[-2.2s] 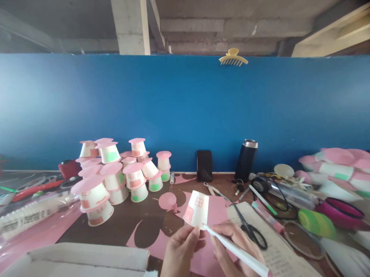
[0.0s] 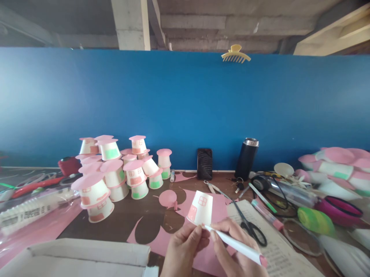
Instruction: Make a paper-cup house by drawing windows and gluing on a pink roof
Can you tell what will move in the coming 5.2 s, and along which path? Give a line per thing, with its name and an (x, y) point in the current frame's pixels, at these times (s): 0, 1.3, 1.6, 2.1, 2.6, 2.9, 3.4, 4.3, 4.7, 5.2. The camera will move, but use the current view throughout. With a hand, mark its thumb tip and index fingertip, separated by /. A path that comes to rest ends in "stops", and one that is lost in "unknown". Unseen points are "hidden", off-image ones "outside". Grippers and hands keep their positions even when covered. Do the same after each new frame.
left hand: (202, 225)/(207, 231) (200, 224)/(202, 226) (198, 223)/(200, 227) (199, 224)/(201, 228) (199, 224)/(202, 227) (199, 224)/(201, 227) (198, 224)/(198, 226) (196, 224)/(194, 225) (198, 224)/(198, 227) (200, 224)/(201, 228)

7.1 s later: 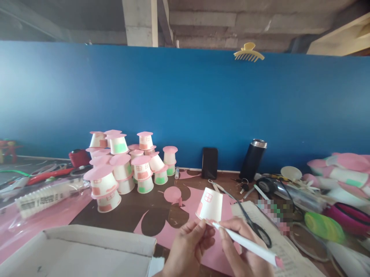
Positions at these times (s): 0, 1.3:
left hand: (207, 220)/(209, 222) (209, 222)/(213, 230)

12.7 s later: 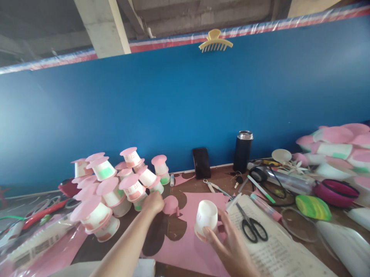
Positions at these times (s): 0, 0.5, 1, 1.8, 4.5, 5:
white paper cup with pink drawn windows: (206, 219) (206, 221) (204, 222) (199, 226) (204, 230) (204, 230)
pink paper circle: (170, 205) (167, 203) (164, 202) (174, 208) (163, 219) (163, 219)
right hand: (207, 227)/(210, 211) (206, 228)/(209, 212) (205, 230)/(207, 212) (201, 238)/(202, 217) unknown

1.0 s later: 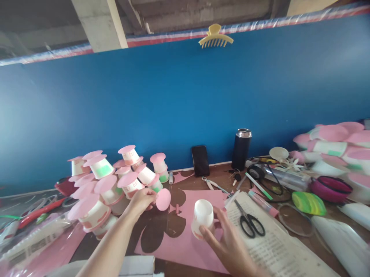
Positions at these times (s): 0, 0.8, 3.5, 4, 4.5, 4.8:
white paper cup with pink drawn windows: (203, 219) (198, 223) (203, 226) (203, 226) (203, 235) (205, 232)
pink paper circle: (163, 199) (173, 205) (162, 216) stops
pink and blue glue stick: (263, 203) (263, 203) hidden hidden (231, 209) (219, 212)
left hand: (158, 191)/(156, 193) (164, 207)/(163, 203) unknown
right hand: (204, 227)/(206, 209) (200, 235)/(201, 214) unknown

